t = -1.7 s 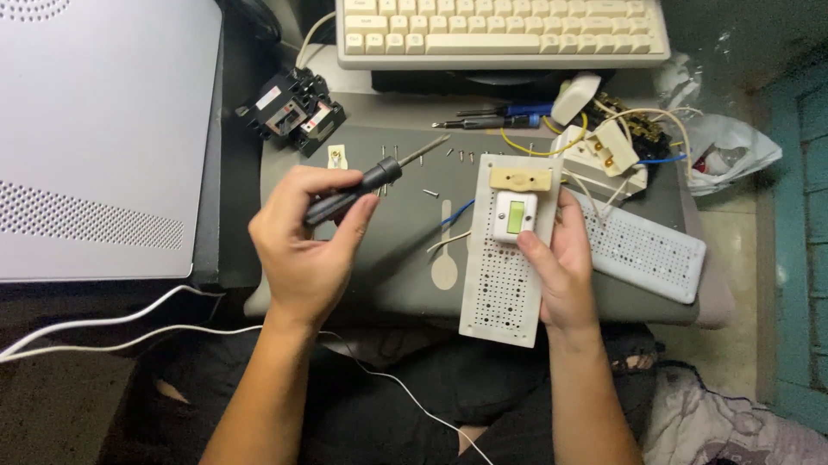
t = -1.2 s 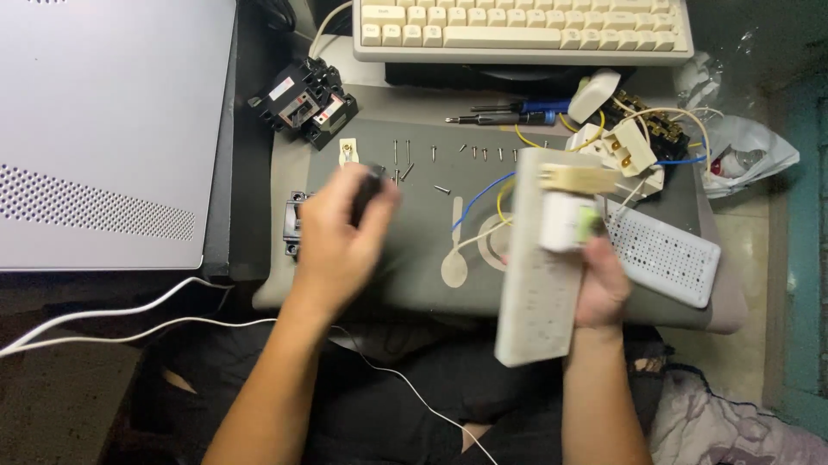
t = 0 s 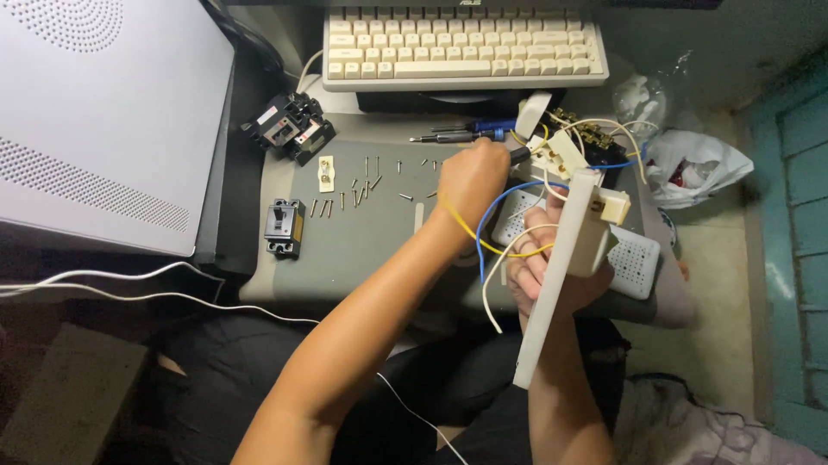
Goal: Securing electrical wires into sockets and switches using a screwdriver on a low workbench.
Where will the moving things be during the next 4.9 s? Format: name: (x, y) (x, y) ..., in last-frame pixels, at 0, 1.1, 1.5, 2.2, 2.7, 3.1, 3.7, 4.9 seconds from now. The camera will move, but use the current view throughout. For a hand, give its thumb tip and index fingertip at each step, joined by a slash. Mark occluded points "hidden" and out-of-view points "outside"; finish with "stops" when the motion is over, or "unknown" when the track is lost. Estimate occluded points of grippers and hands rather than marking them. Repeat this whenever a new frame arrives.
black-handled screwdriver: (515, 156) (347, 237) (375, 250) (383, 259) (321, 243) (309, 232) (329, 234) (368, 232)
white perforated panel with green switch: (559, 271) (438, 249) (441, 253) (446, 258) (453, 256) (448, 261) (445, 261) (475, 254)
silver screw: hidden (355, 212) (378, 216) (386, 220) (424, 227) (414, 230) (411, 234) (434, 228)
left hand: (487, 164)/(491, 165) (387, 230)/(385, 219) (403, 232)/(398, 235) (407, 232)/(410, 238) (341, 244)/(363, 222) (335, 226)/(259, 211) (355, 239)/(286, 223) (351, 232)/(349, 201)
right hand: (610, 265)/(564, 181) (426, 260)/(483, 183) (428, 268)/(481, 194) (437, 265)/(484, 199) (446, 253)/(491, 190) (439, 260)/(470, 194) (436, 265)/(467, 201) (459, 259)/(501, 195)

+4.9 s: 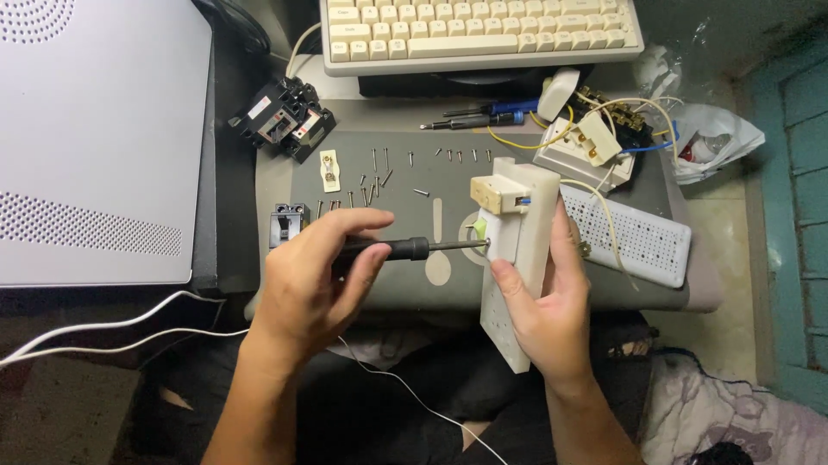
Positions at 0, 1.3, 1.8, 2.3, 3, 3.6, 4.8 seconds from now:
black-handled screwdriver: (404, 249) (412, 260) (411, 268) (415, 273) (419, 272) (425, 267) (404, 278)
left hand: (382, 250)/(381, 215) (402, 269)/(402, 262) (411, 280)/(414, 269) (427, 290)/(442, 280) (431, 286)/(447, 262) (433, 282)/(444, 261) (422, 290)/(427, 272)
right hand: (498, 267)/(546, 194) (504, 270)/(550, 199) (501, 272)/(524, 196) (503, 272)/(511, 193) (506, 273)/(516, 194) (506, 273)/(514, 193) (492, 281)/(503, 201)

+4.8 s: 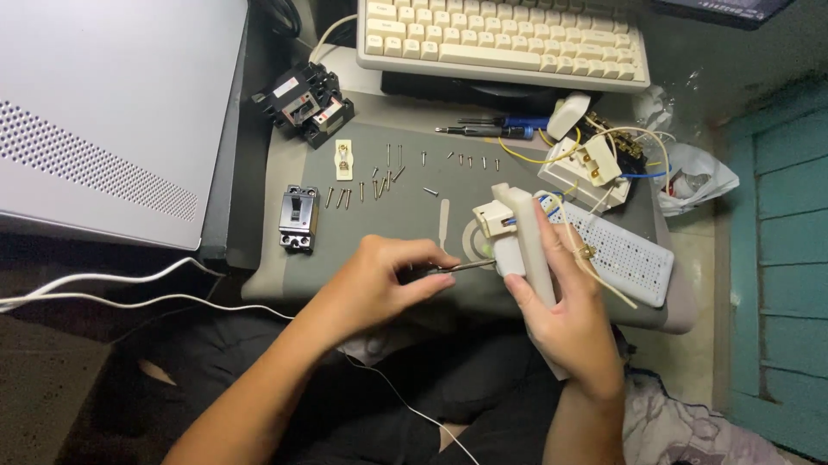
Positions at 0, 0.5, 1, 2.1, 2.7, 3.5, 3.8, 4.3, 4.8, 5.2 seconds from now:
black-handled screwdriver: (424, 273) (418, 244) (428, 251) (393, 187) (471, 226) (518, 250) stops
white perforated panel with green switch: (530, 271) (541, 261) (554, 236) (599, 235) (680, 247) (665, 257) (761, 271) (786, 292) (779, 283) (774, 286)
silver screw: hidden (554, 236) (589, 215) hidden hidden hidden hidden hidden hidden hidden
left hand: (444, 285)/(450, 268) (428, 252)/(428, 236) (430, 261)/(429, 245) (385, 210)/(382, 186) (459, 245)/(466, 220) (493, 224)/(495, 218) (545, 219)/(558, 210) (656, 132)/(678, 124) (624, 134)/(648, 122) (601, 155)/(635, 131)
right hand: (510, 283)/(531, 208) (563, 250)/(581, 188) (582, 240)/(593, 191) (632, 252)/(615, 192) (720, 271)/(695, 220) (720, 272)/(692, 214) (765, 276)/(794, 207) (789, 255)/outside (773, 262)/(817, 216) (784, 287)/(822, 211)

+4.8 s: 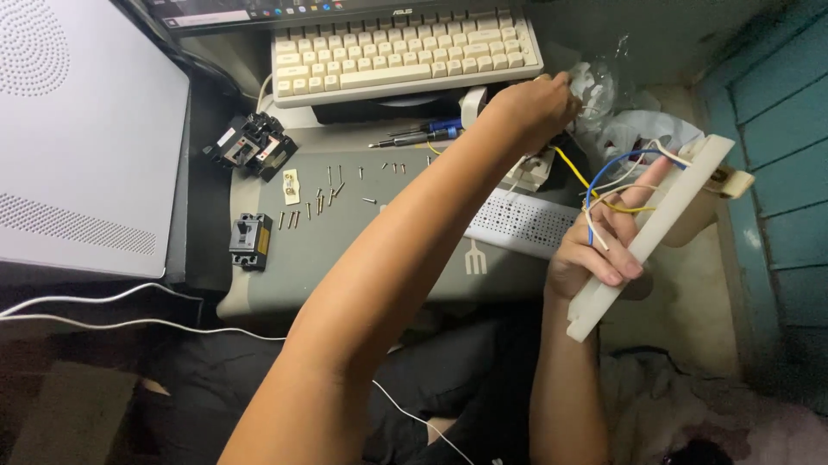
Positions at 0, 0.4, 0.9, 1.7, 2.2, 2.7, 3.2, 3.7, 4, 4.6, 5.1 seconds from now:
white perforated panel with green switch: (651, 236) (644, 241) (632, 233) (559, 220) (453, 179) (427, 207) (422, 215) (417, 223) (424, 220) (448, 216) (452, 213)
black socket base with brass contacts and wires: hidden hidden (528, 132) (365, 124) (258, 258) (242, 258) (246, 267) (253, 261) (247, 258) (259, 268) (275, 264)
silver screw: hidden hidden hidden hidden hidden (441, 213) (434, 218) (423, 228) (431, 227) (458, 220) (462, 218)
left hand: (542, 122)/(562, 106) (521, 146)/(546, 117) (505, 159)/(531, 118) (357, 104)/(338, 54) (278, 250)/(255, 197) (268, 260)/(244, 223) (276, 289)/(250, 256) (280, 272)/(268, 242) (245, 255)/(254, 227) (256, 272)/(266, 242) (289, 269)/(299, 240)
right hand: (643, 217)/(666, 164) (648, 240)/(673, 158) (648, 249)/(650, 157) (615, 215)/(569, 181) (474, 196)/(464, 119) (441, 239)/(438, 162) (439, 241)/(427, 171) (429, 250)/(418, 181) (434, 252)/(419, 181) (458, 257)/(458, 176) (460, 256)/(466, 175)

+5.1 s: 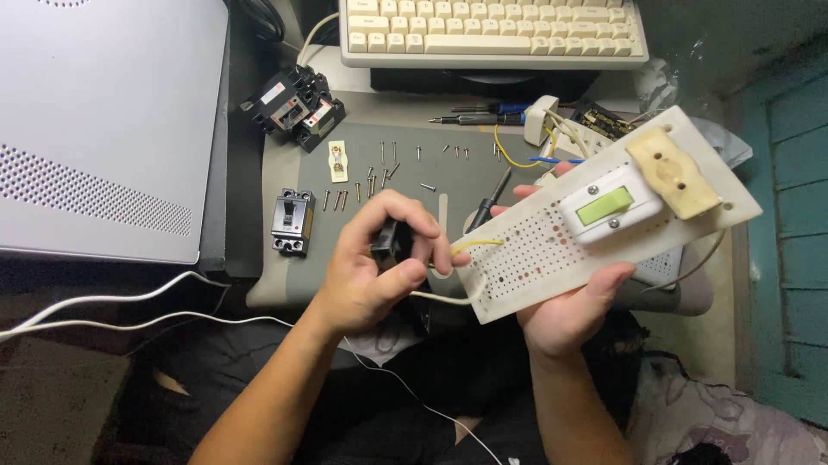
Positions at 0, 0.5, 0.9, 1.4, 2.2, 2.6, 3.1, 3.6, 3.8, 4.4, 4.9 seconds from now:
white perforated panel with green switch: (600, 216) (587, 222) (586, 224) (583, 226) (531, 221) (509, 223) (586, 212) (565, 210) (559, 203) stops
black socket base with brass contacts and wires: (395, 258) (411, 259) (411, 257) (407, 255) (448, 269) (453, 272) (504, 250) (504, 245) (497, 242) (499, 248) (510, 252)
silver screw: (613, 222) (586, 239) (583, 241) (592, 237) (510, 241) (509, 241) (618, 224) (599, 226) hidden hidden hidden
left hand: (427, 270)/(427, 233) (434, 256)/(440, 230) (442, 257)/(443, 229) (439, 259)/(442, 229) (474, 279)/(442, 227) (481, 288)/(454, 211) (492, 298)/(486, 222) (487, 288)/(488, 220) (492, 273)/(488, 215) (495, 270)/(490, 218) (502, 276)/(501, 225)
right hand: (633, 270)/(604, 171) (608, 285)/(580, 178) (612, 287)/(580, 180) (619, 278)/(562, 176) (526, 273)/(562, 200) (460, 288)/(494, 193) (538, 248)/(592, 172) (523, 247)/(552, 186) (504, 251)/(554, 198) (514, 253)/(557, 195) (509, 263)/(563, 199)

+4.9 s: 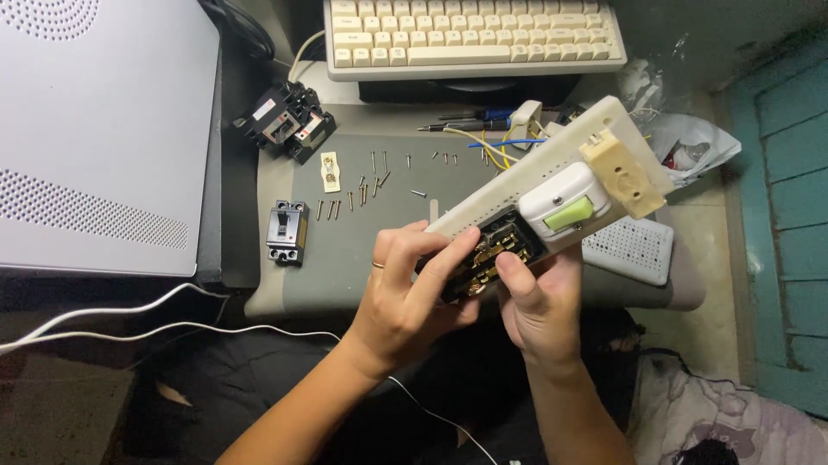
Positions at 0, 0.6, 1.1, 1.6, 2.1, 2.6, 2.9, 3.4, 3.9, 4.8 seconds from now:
white perforated panel with green switch: (541, 200) (538, 200) (545, 198) (567, 190) (567, 192) (677, 186) (653, 183) (584, 188) (502, 214) (495, 224)
black socket base with brass contacts and wires: (492, 253) (486, 253) (491, 250) (509, 238) (511, 241) (613, 210) (583, 216) (523, 242) (453, 272) (446, 282)
silver screw: (419, 194) (419, 194) (419, 194) (419, 194) (419, 194) (419, 194) (421, 204) (425, 225) (431, 254) (438, 248)
left hand: (483, 276)/(477, 227) (477, 275)/(471, 226) (480, 282)/(475, 224) (478, 282)/(469, 219) (481, 284)/(470, 219) (374, 219)/(388, 189) (420, 224)/(431, 187) (415, 220)/(416, 216) (427, 259)/(429, 253) (432, 247)/(436, 242)
right hand: (493, 265)/(543, 201) (490, 264)/(537, 199) (497, 256)/(541, 194) (537, 241)/(571, 180) (525, 238)/(582, 183) (652, 218)/(682, 174) (618, 219)/(663, 161) (534, 243)/(596, 179) (468, 281)/(503, 211) (442, 290)/(497, 216)

